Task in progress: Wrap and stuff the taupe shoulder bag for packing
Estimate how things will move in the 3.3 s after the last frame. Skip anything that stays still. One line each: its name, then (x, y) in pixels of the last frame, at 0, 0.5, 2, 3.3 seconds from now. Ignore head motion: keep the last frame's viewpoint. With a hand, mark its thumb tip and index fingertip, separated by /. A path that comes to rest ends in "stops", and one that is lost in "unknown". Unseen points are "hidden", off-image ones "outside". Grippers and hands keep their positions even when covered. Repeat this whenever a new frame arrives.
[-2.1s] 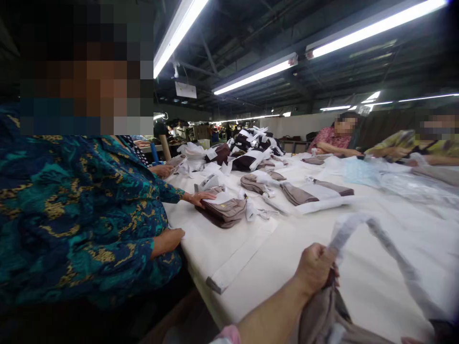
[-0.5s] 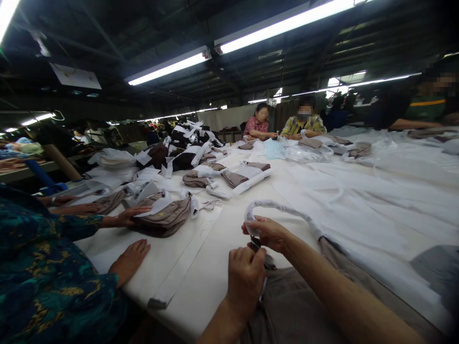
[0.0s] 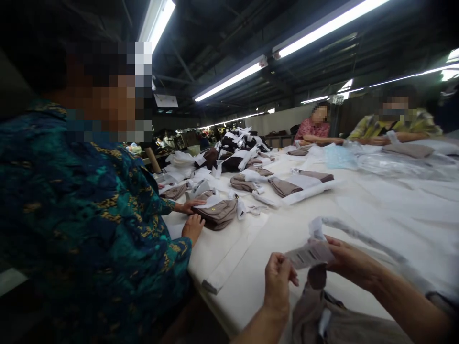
taupe shoulder bag: (351, 325) (353, 321) outside outside
left hand: (288, 258)/(288, 264) (331, 297)/(324, 269) (326, 286)/(317, 260) (337, 278)/(337, 269)
right hand: (316, 241)/(310, 244) (319, 242)/(316, 243) (312, 237)/(319, 246) (329, 239)/(329, 250)

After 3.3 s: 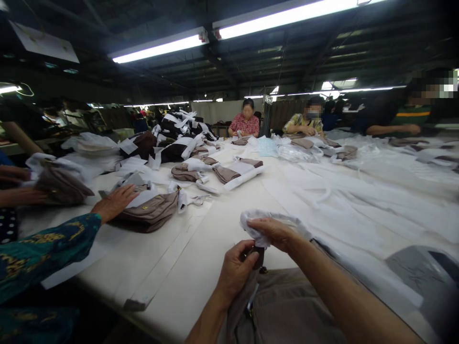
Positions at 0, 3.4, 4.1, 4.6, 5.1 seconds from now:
taupe shoulder bag: (290, 308) (277, 336) (302, 311) (336, 318) (380, 327)
small white wrapping sheet: hidden (211, 287) (271, 239) (288, 237) (309, 237)
left hand: (257, 253)/(258, 245) (185, 301)/(193, 280) (239, 251)/(237, 248) unknown
right hand: (252, 220)/(253, 230) (231, 253)/(234, 253) (274, 239)/(272, 239) (304, 232)/(295, 235) (305, 242)/(301, 234)

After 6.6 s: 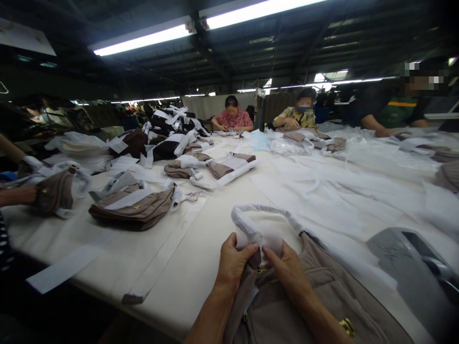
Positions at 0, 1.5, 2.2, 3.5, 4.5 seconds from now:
taupe shoulder bag: (301, 301) (293, 300) (296, 307) (320, 310) (316, 311)
small white wrapping sheet: (261, 245) (249, 243) (244, 247) (256, 257) (258, 255)
left hand: (258, 244)/(249, 238) (257, 249)/(252, 242) (257, 264)/(256, 259) (251, 265)/(253, 247) (254, 270)/(257, 249)
right hand: (263, 245)/(262, 241) (262, 255)/(258, 257) (256, 257)/(247, 240) (253, 246)/(253, 250) (257, 242)/(257, 250)

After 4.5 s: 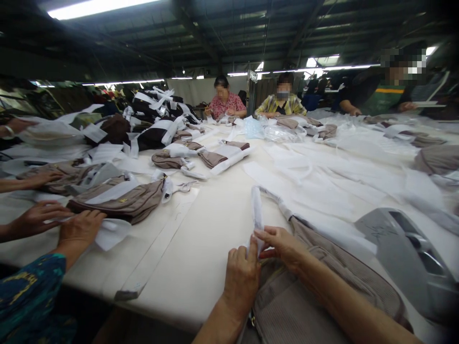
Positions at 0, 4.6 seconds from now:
right hand: (256, 230)/(256, 238) outside

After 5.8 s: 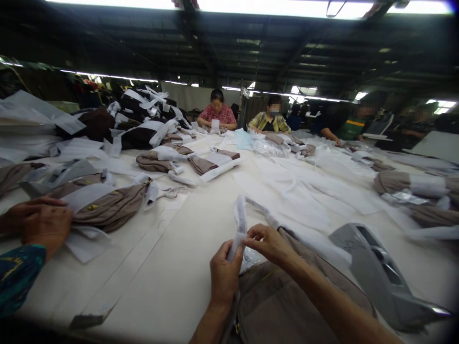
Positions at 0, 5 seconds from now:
taupe shoulder bag: (294, 298) (284, 300)
left hand: (243, 247)/(242, 245) (239, 253)/(233, 252)
right hand: (245, 242)/(249, 247) (452, 327)/outside

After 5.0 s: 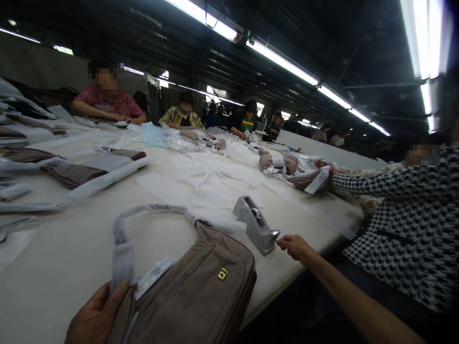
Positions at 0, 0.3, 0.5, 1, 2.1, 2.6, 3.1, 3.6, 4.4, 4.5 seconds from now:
taupe shoulder bag: (192, 294) (196, 302) (190, 313) (183, 305) (188, 315) (186, 302) (191, 295) (164, 327) (150, 334) (147, 335)
small white wrapping sheet: (123, 266) (124, 272) (123, 274) (121, 276) (123, 271) (114, 271) (117, 265) (72, 267) (90, 250) (79, 259)
left hand: (133, 278)/(131, 279) (129, 283)/(133, 280) (127, 286)/(133, 280) (126, 288)/(131, 282) (122, 289)/(132, 277) (116, 288)/(127, 273) (104, 284)/(123, 268) (61, 275)/(86, 275) (72, 301)/(79, 288) (67, 304)/(72, 294)
right hand: (280, 243)/(287, 248) (253, 247)/(256, 251) (156, 283)/(168, 285) (124, 285)/(135, 286) (134, 280)/(141, 268) (117, 278)/(125, 287) (97, 282)/(111, 290) (172, 257)/(171, 252) (100, 280)/(84, 283) (124, 256)/(112, 254)

